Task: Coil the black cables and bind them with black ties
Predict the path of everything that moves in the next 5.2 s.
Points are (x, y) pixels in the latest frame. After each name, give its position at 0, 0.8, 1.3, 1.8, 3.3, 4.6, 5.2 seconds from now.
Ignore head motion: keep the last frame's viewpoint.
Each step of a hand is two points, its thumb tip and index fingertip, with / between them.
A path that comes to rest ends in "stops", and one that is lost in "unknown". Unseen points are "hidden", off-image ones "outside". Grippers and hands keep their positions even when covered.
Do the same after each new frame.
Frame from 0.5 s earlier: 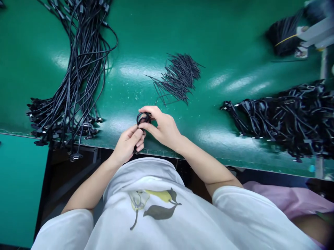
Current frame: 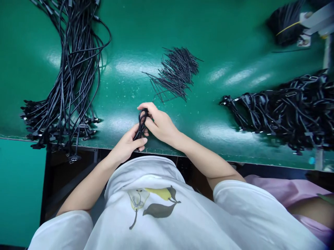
black cable: (141, 128) (139, 142) (143, 126) (140, 125) (143, 117) (139, 126) (221, 97)
left hand: (149, 139)/(149, 128) (139, 145)/(148, 139) (134, 127)/(137, 118) (133, 124)/(137, 118) (143, 124)/(146, 119) (142, 123)/(145, 126) (141, 123)/(143, 116)
right hand: (149, 118)/(137, 108) (149, 137)/(147, 131) (151, 129)/(155, 126) (148, 128)/(150, 122) (142, 127)/(148, 127) (143, 118)/(140, 113) (233, 111)/(225, 103)

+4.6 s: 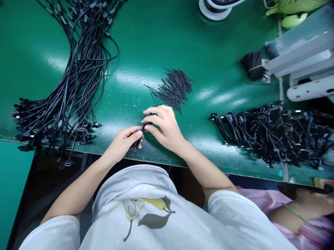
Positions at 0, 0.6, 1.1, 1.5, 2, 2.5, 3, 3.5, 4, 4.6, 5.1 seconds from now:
black cable: (141, 133) (212, 115) (229, 121) hidden hidden hidden hidden hidden hidden hidden hidden
black cable: hidden hidden hidden hidden (70, 88) (7, 4) (100, 155) (102, 129) (93, 117) (131, 134) (134, 148)
left hand: (144, 131)/(146, 134) (142, 131)/(143, 124) (89, 122)/(85, 113) (74, 116)/(68, 109) (65, 116)/(71, 116) outside (73, 151)/(86, 139) (59, 151)/(78, 152) (73, 129)/(87, 131) (120, 138)/(127, 147) (132, 151)/(132, 163)
right hand: (145, 126)/(143, 122) (222, 127)/(214, 120) (228, 117)/(229, 108) (115, 118)/(115, 119) (76, 72)/(70, 74) unknown

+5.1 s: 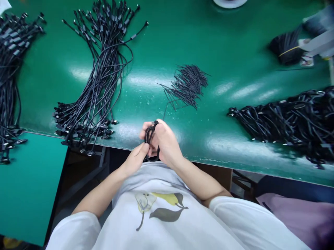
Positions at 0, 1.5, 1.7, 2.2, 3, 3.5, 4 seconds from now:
black cable: (150, 140) (163, 142) (161, 141) (159, 140) (157, 140) (158, 143) (160, 134)
left hand: (148, 143)/(148, 155) (168, 149)/(166, 152) (168, 146)/(164, 151) (161, 138)/(162, 148) (167, 147)/(162, 147) (158, 141)/(163, 151) (158, 138)/(155, 146)
right hand: (155, 121)/(149, 124) (164, 101)/(158, 127) (161, 102)/(155, 125) (161, 99)/(155, 120) (156, 106)/(152, 126) (155, 109)/(152, 120) (179, 115)/(174, 116)

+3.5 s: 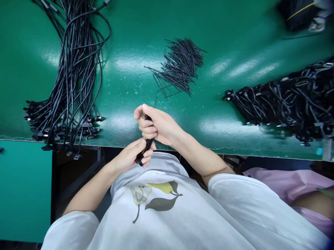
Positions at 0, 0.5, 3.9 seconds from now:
black cable: (147, 141) (149, 130) (145, 116)
left hand: (147, 139)/(153, 147) (148, 134)/(146, 142) (149, 127)/(142, 110)
right hand: (139, 102)/(138, 116) (169, 106)/(163, 107) (147, 120)/(148, 123)

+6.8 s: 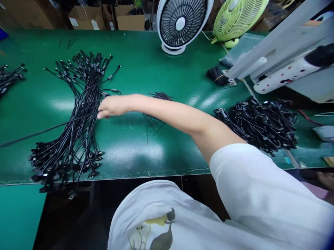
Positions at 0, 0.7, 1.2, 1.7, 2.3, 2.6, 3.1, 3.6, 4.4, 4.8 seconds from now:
black cable: (52, 128) (70, 55) (128, 150) (105, 141) (120, 158) (122, 148) (132, 154) (137, 165) (142, 168) (141, 156)
right hand: (91, 108)/(102, 108) (117, 42)/(119, 51) (134, 141)/(138, 138) (158, 131)/(153, 129) (139, 173)/(142, 176) (131, 141)/(131, 145) (131, 146)/(127, 148) (126, 149)/(128, 149) (135, 140)/(136, 160) (135, 137)/(136, 146)

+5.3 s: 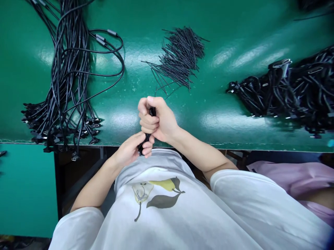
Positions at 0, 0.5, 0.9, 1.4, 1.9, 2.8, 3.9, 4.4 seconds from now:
black cable: (148, 133) (154, 134) (142, 118) (144, 118) (148, 110) hidden (139, 125) (139, 121)
left hand: (148, 133)/(153, 141) (155, 136)/(158, 141) (145, 129)/(143, 135) (145, 126)/(150, 125) (142, 123)/(147, 113) (143, 125)/(148, 109) (142, 139)/(151, 136) (146, 133)/(143, 112)
right hand: (144, 93)/(146, 110) (153, 98)/(155, 108) (179, 80)/(183, 75) (197, 71)/(193, 74) (146, 128)/(144, 127) (148, 123)/(146, 121) (140, 121)/(145, 129) (138, 125)/(147, 130)

